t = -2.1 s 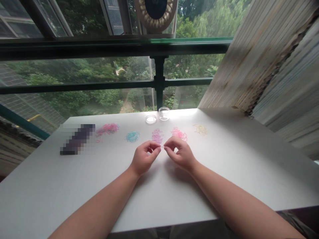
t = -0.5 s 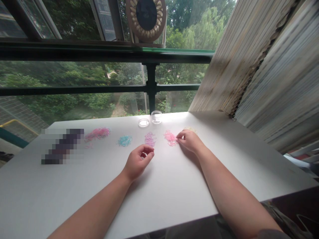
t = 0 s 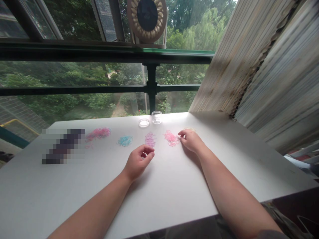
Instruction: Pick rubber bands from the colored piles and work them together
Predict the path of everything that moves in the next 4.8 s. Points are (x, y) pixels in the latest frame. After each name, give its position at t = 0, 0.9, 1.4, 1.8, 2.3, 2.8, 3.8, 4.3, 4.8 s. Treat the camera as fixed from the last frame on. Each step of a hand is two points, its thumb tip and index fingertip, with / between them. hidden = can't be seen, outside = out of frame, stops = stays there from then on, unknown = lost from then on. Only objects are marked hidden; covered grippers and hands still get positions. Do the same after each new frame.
small purple rubber band: hidden hidden hidden hidden hidden (83, 145) (154, 145) (155, 150) (156, 152)
left hand: (153, 153)/(154, 153) (154, 154)/(154, 154) (142, 148)/(143, 147) (87, 150)/(85, 144) (93, 148)/(92, 148) (81, 147)/(84, 147) (155, 146)/(153, 150) (155, 151)/(153, 156) (153, 150)/(153, 156)
right hand: (181, 138)/(178, 136) (185, 136)/(178, 130) (185, 136)/(177, 130) (172, 143)/(168, 143) (162, 161)/(156, 164) (161, 160)/(156, 163) (159, 157)/(155, 153) (159, 153)/(159, 153) (160, 153)/(160, 154)

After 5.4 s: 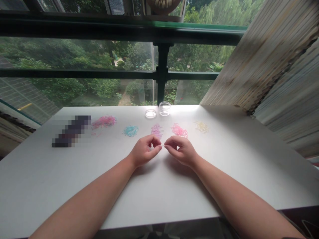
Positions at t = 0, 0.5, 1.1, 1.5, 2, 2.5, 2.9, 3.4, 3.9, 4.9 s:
small purple rubber band: (163, 145) (162, 144) (159, 142) (151, 136) (154, 136) (153, 138) hidden hidden hidden hidden
left hand: (161, 146)/(160, 146) (159, 147)/(160, 144) (157, 143)/(159, 143) (149, 137)/(150, 137) (151, 136)/(153, 135) (150, 138)/(153, 137) (142, 134)/(145, 132) (146, 141)/(146, 141) (147, 137)/(148, 138) (153, 138)/(157, 137)
right hand: (167, 147)/(166, 149) (167, 146)/(167, 147) (168, 145)/(168, 147) (163, 164)/(174, 166) (163, 160)/(171, 163) (163, 160)/(171, 163) (164, 160)/(171, 164) (163, 161)/(171, 164) (163, 161)/(170, 164) (163, 161)/(167, 164)

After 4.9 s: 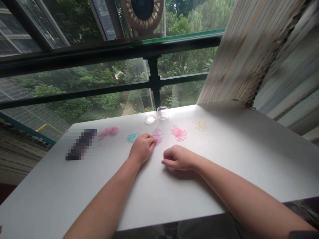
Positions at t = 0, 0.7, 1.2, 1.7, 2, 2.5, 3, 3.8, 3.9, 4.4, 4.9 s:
small purple rubber band: hidden hidden hidden hidden (105, 144) (127, 140) (162, 142) (164, 146) stops
left hand: (154, 142)/(158, 141) (149, 140)/(153, 137) (99, 135)/(102, 131) (102, 147)/(103, 144) (104, 146)/(106, 147) (125, 142)/(127, 141) (160, 145)/(160, 143) (161, 148)/(162, 146) stops
right hand: (165, 163)/(170, 165) (165, 163)/(170, 165) (166, 162)/(171, 165) (165, 162)/(169, 165) (165, 162)/(169, 166) (165, 162)/(165, 163) (167, 146)/(166, 143) (168, 148)/(167, 148) stops

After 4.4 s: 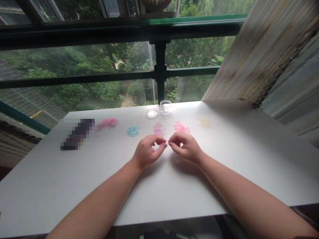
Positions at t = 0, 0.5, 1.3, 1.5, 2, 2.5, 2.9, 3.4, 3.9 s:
small purple rubber band: (167, 143) (167, 143) (165, 143) (159, 139) (154, 139) (155, 138) (155, 137) hidden hidden
left hand: (165, 145)/(165, 143) (163, 146)/(164, 144) (161, 145)/(162, 144) (157, 141)/(158, 141) (152, 139)/(153, 139) (154, 139)/(155, 139) (152, 138)/(155, 136) (147, 133)/(151, 132) (148, 133)/(149, 132)
right hand: (171, 145)/(171, 147) (172, 144)/(170, 146) (171, 144)/(171, 145) (171, 144)/(169, 145) (169, 153)/(174, 156) (168, 159)/(179, 161) (169, 159)/(180, 160) (169, 158)/(180, 159) (168, 152)/(177, 156)

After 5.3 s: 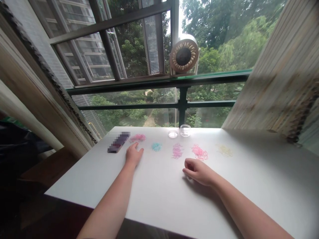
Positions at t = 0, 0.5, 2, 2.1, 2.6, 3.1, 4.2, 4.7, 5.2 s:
small pink rubber band: hidden (151, 145) (182, 162) stops
left hand: (142, 149)/(139, 143) (151, 146)/(151, 144) (182, 164)/(181, 160) (182, 165)/(181, 161) (182, 166)/(179, 162) (182, 166)/(183, 164) stops
right hand: (185, 170)/(190, 172) (185, 171)/(190, 172) (185, 166)/(183, 163) (186, 166)/(183, 162) (186, 165)/(186, 164) stops

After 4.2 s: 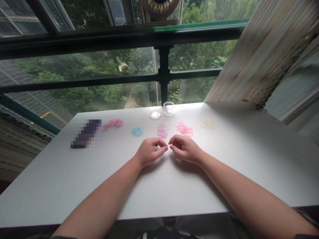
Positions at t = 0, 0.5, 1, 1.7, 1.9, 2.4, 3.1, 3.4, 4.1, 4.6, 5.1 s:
small pink rubber band: (168, 146) (168, 146) (169, 146) (169, 147) (169, 147) (169, 147) (169, 147) (169, 147) (182, 136) (188, 132) (189, 131)
right hand: (172, 148)/(171, 147) (172, 148)/(170, 147) (172, 149)/(170, 148) (172, 149)/(171, 148) (172, 149)/(172, 149) (172, 149)/(173, 149) (172, 149)/(174, 149) (172, 149)/(173, 149) (184, 137)/(183, 138) (191, 133)/(189, 134) (192, 132)/(189, 133)

